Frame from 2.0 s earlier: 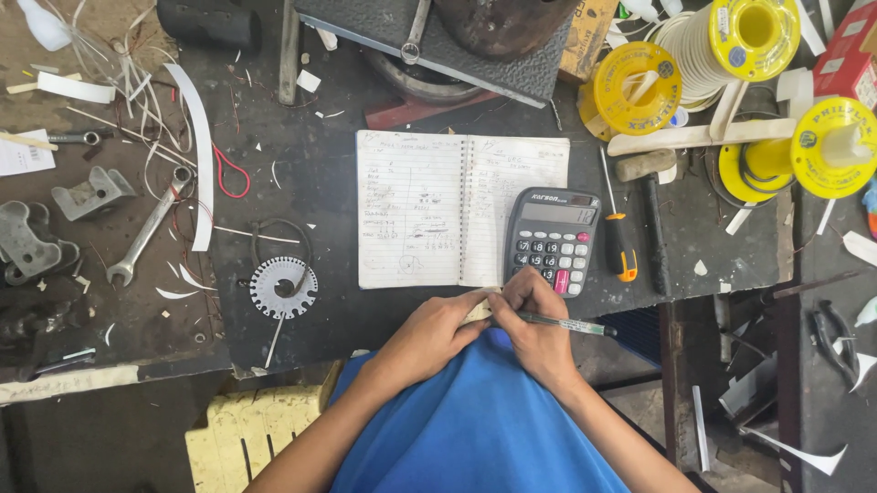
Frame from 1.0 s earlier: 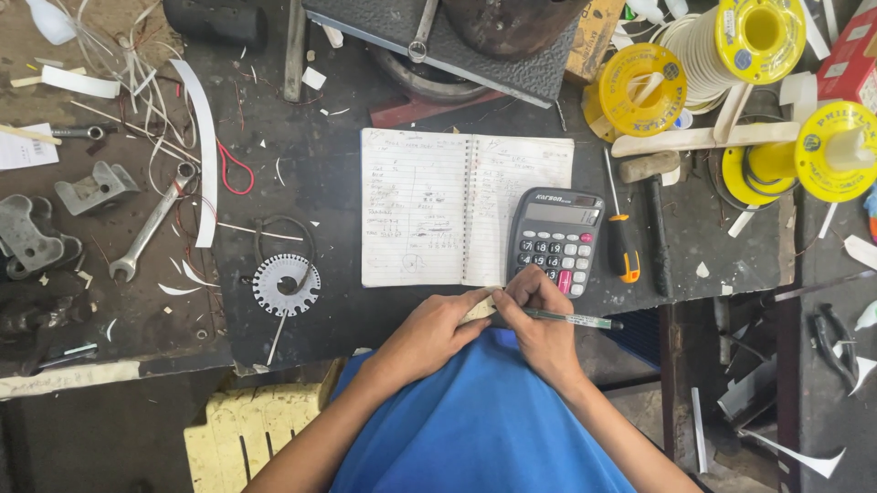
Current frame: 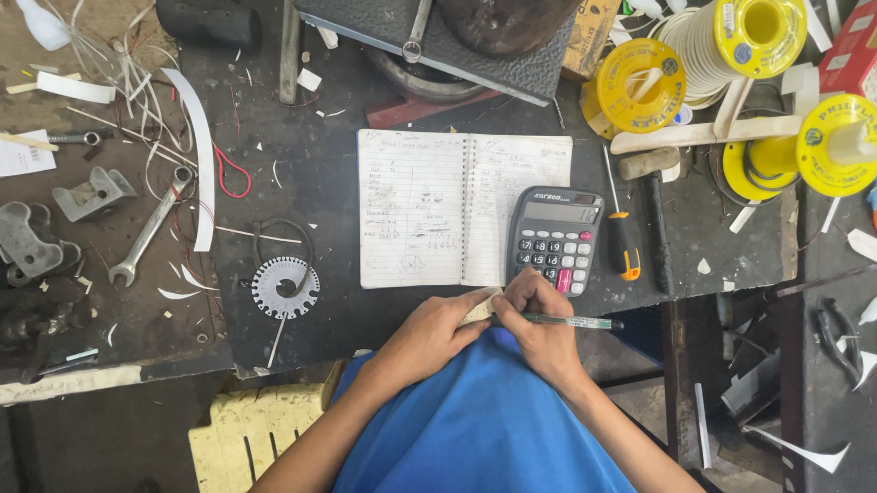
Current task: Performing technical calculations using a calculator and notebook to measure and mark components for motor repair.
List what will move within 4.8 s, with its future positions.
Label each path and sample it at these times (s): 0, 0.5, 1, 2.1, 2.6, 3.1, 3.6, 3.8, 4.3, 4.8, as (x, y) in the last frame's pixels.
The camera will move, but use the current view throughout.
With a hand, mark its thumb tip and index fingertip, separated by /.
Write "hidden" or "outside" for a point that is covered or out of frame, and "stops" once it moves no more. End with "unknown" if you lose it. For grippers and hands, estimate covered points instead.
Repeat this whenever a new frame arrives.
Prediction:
clear green ballpoint pen: (569, 322) (573, 312) (560, 307) (556, 306) (643, 329) (621, 287) (622, 290) (601, 306) (574, 322) (545, 340)
left hand: (488, 324)/(494, 292) (490, 327)/(493, 298) (490, 322)/(487, 300) (487, 322)/(485, 306) (489, 323)/(484, 307) (490, 325)/(483, 309) (490, 325)/(484, 308) (489, 326)/(482, 309) (489, 325)/(483, 308) (487, 328)/(490, 299)
right hand: (494, 297)/(520, 310) (509, 286)/(532, 302) (499, 288)/(518, 304) (498, 291)/(517, 303) (590, 293)/(592, 280) (595, 291)/(608, 244) (592, 295)/(596, 248) (576, 309)/(576, 270) (557, 330)/(565, 286) (525, 340)/(516, 298)

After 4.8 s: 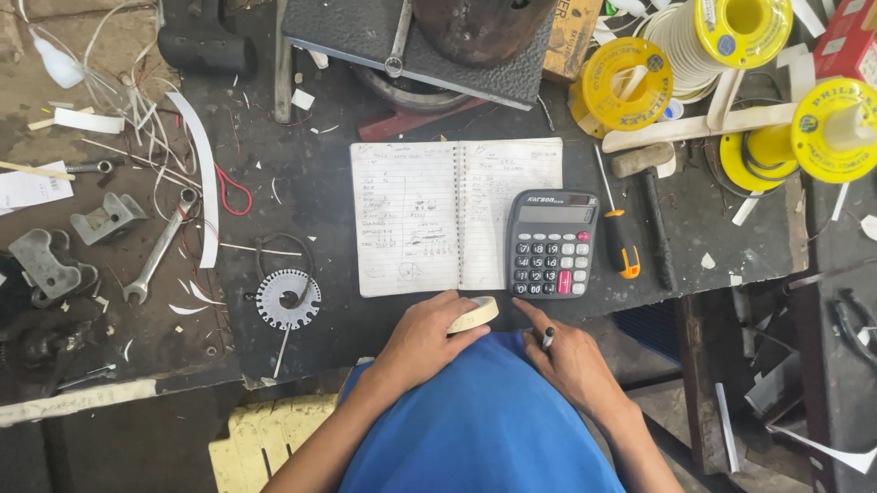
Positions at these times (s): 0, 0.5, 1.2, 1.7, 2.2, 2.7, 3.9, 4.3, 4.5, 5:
roll of masking tape: (473, 314) (441, 314) (447, 311) hidden hidden hidden hidden hidden hidden hidden
clear green ballpoint pen: (547, 340) (546, 343) (542, 344) (540, 343) (537, 341) (498, 298) (485, 302) stops
left hand: (486, 329)/(489, 300) (431, 323)/(439, 331) (431, 316)/(437, 322) (434, 320)/(440, 324) (438, 315)/(445, 320) (440, 314)/(449, 301) (443, 312)/(450, 297) (446, 311)/(448, 302) stops
right hand: (526, 340)/(516, 299) (526, 342)/(515, 313) (524, 343)/(512, 316) (520, 342)/(511, 318) (520, 340)/(510, 314) (493, 322)/(490, 284) stops

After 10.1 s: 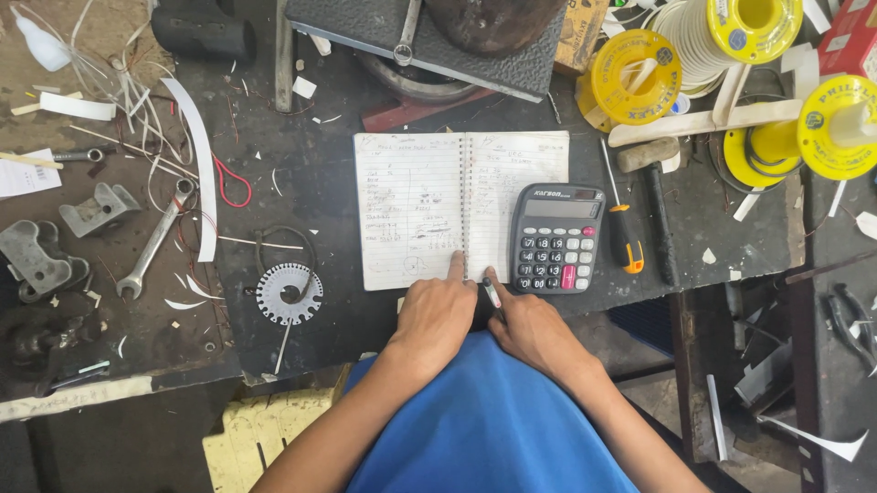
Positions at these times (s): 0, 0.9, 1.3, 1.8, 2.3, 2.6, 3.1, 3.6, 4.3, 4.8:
left hand: (460, 297)/(461, 290) (457, 298)/(453, 294) (455, 300)/(451, 298) (457, 298)/(453, 307) (456, 300)/(451, 296) stops

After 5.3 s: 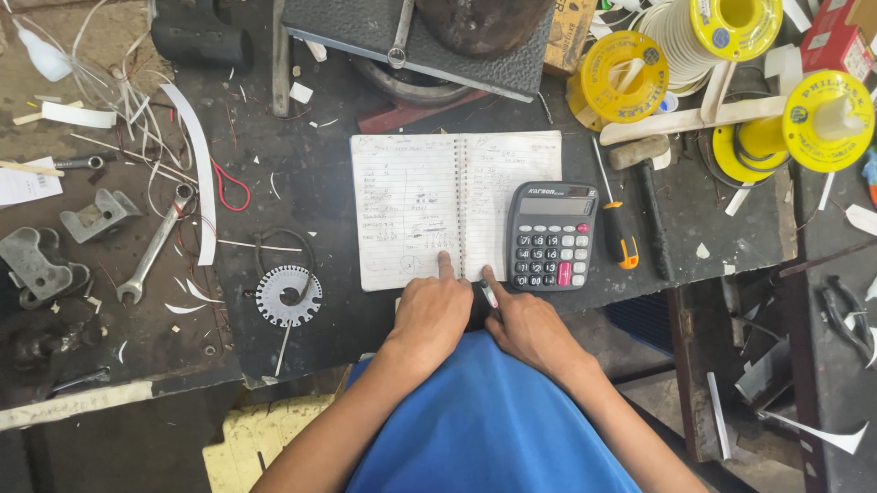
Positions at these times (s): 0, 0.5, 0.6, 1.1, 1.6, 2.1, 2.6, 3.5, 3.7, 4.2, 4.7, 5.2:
clear green ballpoint pen: (491, 297) (489, 296) (489, 295) (490, 295) (491, 296) (530, 300) (586, 298) (516, 279) (520, 309) (585, 308) (556, 309) (536, 300)
right hand: (492, 321)/(488, 280) (493, 321)/(488, 278) (493, 320)/(488, 278) (493, 320)/(488, 277) (494, 321)/(489, 277) (521, 321)/(517, 275) (567, 316)/(563, 277) (517, 308)/(517, 253) (520, 334)/(513, 278) (575, 331)/(579, 294) (555, 335)/(555, 289) (540, 330)/(541, 277)

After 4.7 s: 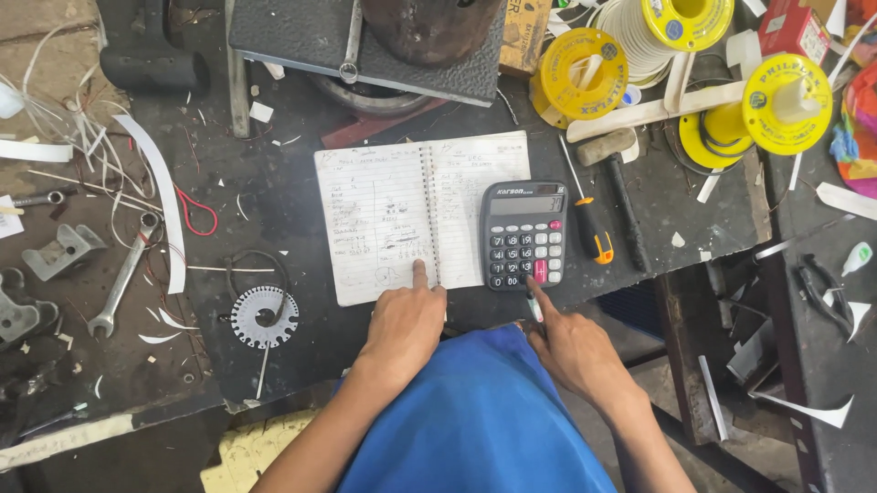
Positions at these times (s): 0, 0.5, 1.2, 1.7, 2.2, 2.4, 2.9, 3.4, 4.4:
clear green ballpoint pen: (534, 308) (513, 301) (498, 314) (498, 285) (493, 274) (497, 292) (523, 301) (505, 313) (559, 316)
right hand: (535, 335)/(533, 288) (519, 331)/(517, 277) (510, 338)/(502, 288) (505, 313)/(506, 263) (503, 299)/(504, 251) (503, 318)/(500, 267) (525, 324)/(526, 277) (504, 331)/(493, 281) (551, 328)/(551, 280)

